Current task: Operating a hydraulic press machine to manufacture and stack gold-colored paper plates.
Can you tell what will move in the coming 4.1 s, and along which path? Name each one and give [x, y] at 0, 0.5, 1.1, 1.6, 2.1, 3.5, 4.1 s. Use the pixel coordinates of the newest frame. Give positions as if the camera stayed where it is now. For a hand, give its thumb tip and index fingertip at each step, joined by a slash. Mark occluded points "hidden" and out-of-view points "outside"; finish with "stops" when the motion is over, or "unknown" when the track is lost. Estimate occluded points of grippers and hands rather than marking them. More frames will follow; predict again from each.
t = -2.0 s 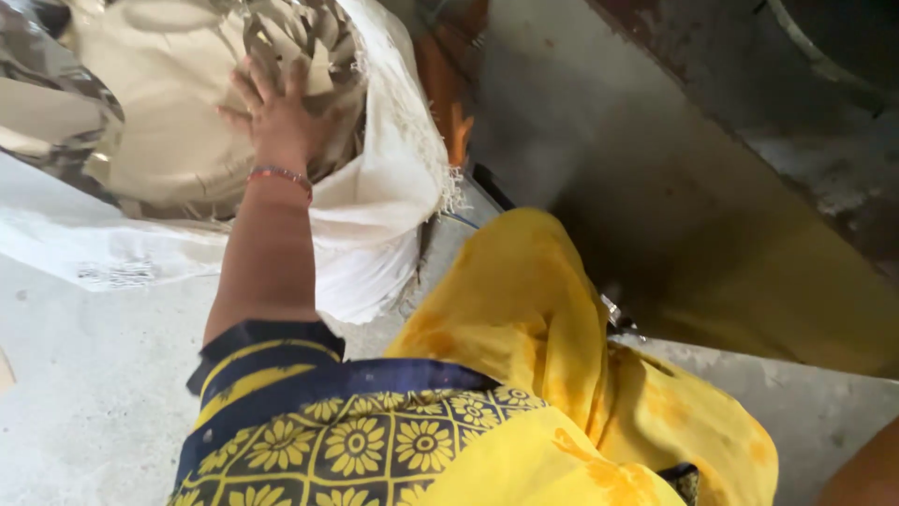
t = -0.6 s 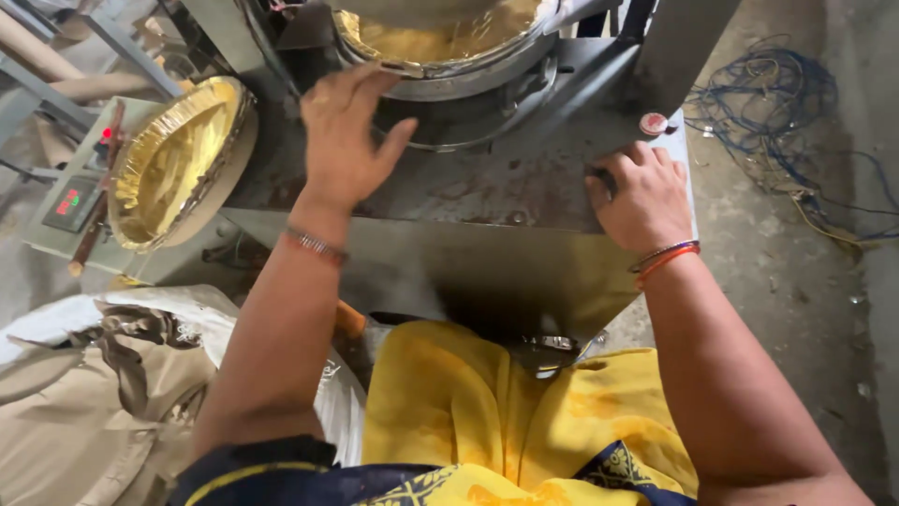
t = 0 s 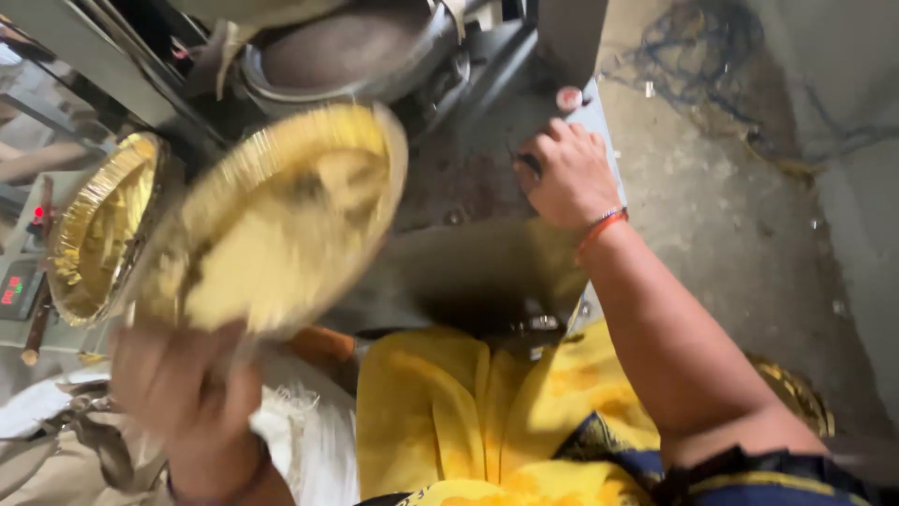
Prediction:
gold paper plate: [270, 225] [452, 361] [455, 351] [442, 367] hidden outside outside
gold foil paper sheet: [309, 14] [309, 14] [309, 14] [309, 14] [309, 14] [298, 56] [287, 72]
left hand: [260, 333]/[246, 332] [414, 427]/[405, 376] [436, 418]/[434, 406] [396, 405]/[406, 395] unknown
right hand: [519, 168]/[522, 151] [445, 450]/[427, 421] [438, 417]/[434, 408] [487, 310]/[487, 286] [544, 160]/[549, 146] [518, 163]/[523, 150] [513, 165]/[516, 154]

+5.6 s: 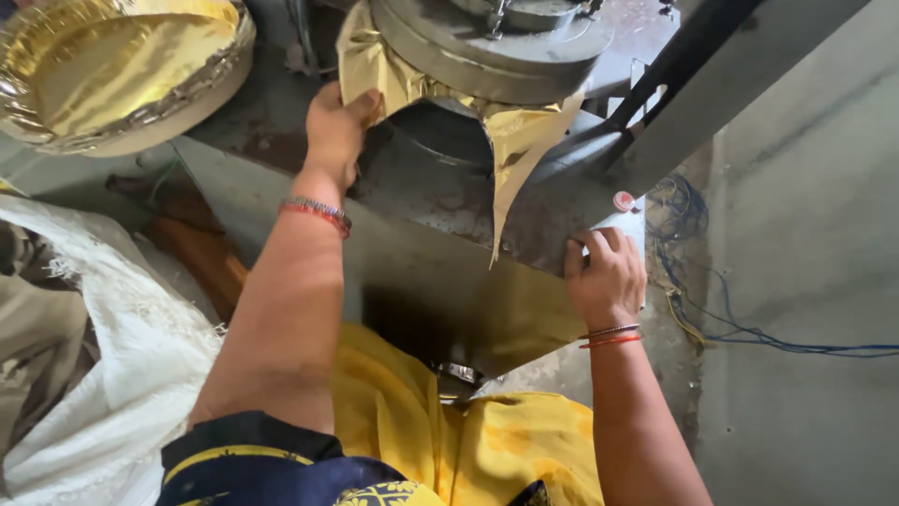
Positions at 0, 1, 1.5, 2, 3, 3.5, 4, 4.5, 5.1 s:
gold paper plate: hidden hidden hidden hidden hidden [495, 77] [489, 79] [327, 64] [155, 49]
gold foil paper sheet: [485, 110] [542, 122] [152, 122] [1, 280] [35, 307] stops
left hand: [374, 91]/[372, 88] [523, 151]/[516, 146] [193, 189]/[181, 173] [50, 339]/outside [103, 219]/[99, 205] [440, 140]/[448, 114] [470, 108]/[463, 89] unknown

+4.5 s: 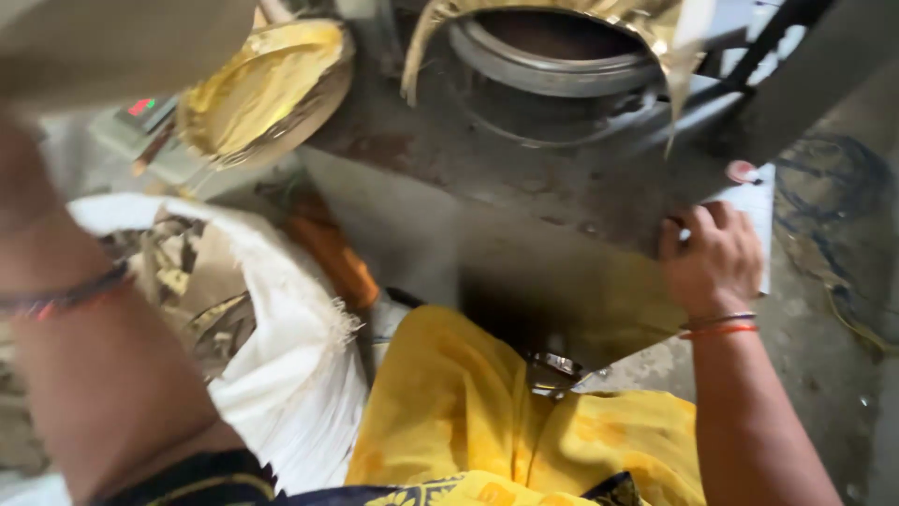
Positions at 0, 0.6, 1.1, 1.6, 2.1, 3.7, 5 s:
gold paper plate: [408, 42] [249, 54] [224, 76] stops
gold foil paper sheet: [576, 8] [576, 8] [576, 8] [563, 21] [519, 15] [509, 32] [563, 58]
right hand: [668, 225]/[676, 221] [665, 221]/[673, 216] [662, 225]/[673, 218] [674, 219]/[686, 213] [658, 207]/[664, 193] [657, 202]/[662, 191] [656, 197]/[661, 184]

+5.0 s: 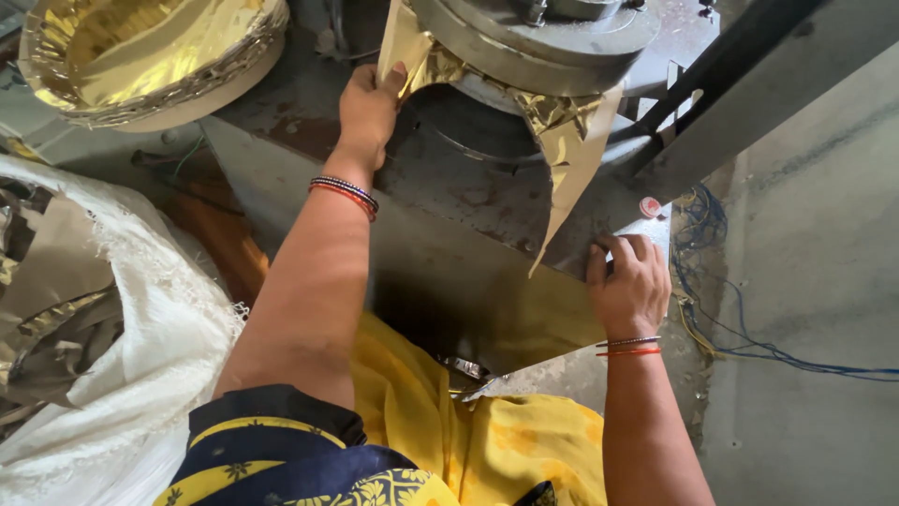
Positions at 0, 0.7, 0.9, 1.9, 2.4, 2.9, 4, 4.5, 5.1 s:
gold paper plate: hidden hidden hidden hidden hidden hidden [516, 66] [499, 59] [424, 358]
gold foil paper sheet: [541, 112] [539, 120] [572, 135] [280, 89] outside outside [121, 265] stops
left hand: [399, 64]/[393, 73] [493, 157]/[492, 148] [540, 174]/[524, 159] [278, 117]/[285, 110] [51, 251]/outside [107, 272]/[111, 251] [443, 119]/[448, 76] [461, 105]/[469, 90] [415, 308]/[418, 277]
right hand: [597, 249]/[602, 239] [596, 249]/[604, 239] [596, 248]/[605, 239] [600, 256]/[607, 250] [612, 259]/[612, 254] [601, 255]/[604, 251] [572, 254]/[586, 244] [575, 253]/[589, 243] [531, 310]/[535, 283]

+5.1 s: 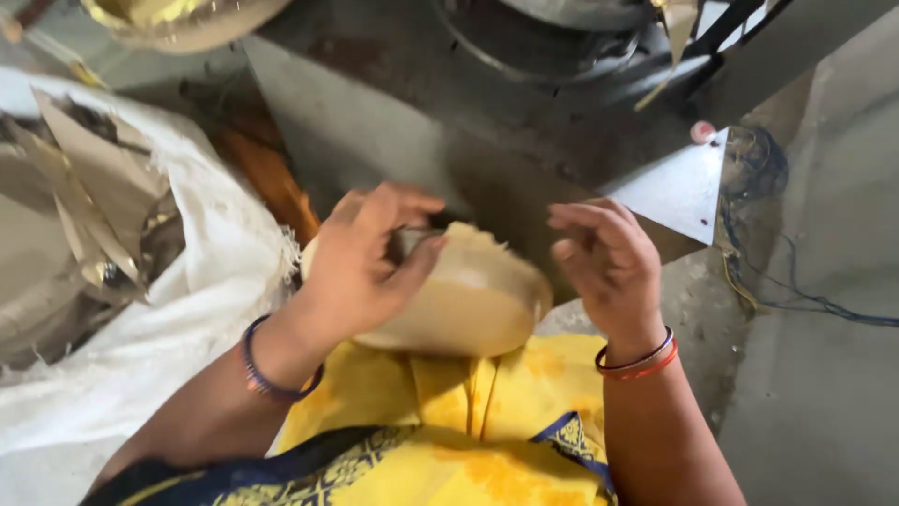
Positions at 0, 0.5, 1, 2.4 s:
gold paper plate: [442, 292] [454, 312] [450, 309] hidden
left hand: [434, 244]/[431, 210] [489, 286]/[484, 263] [479, 280]/[477, 267] unknown
right hand: [564, 236]/[567, 207] [500, 269]/[504, 267] [500, 277]/[502, 266] [609, 174]/[611, 162]

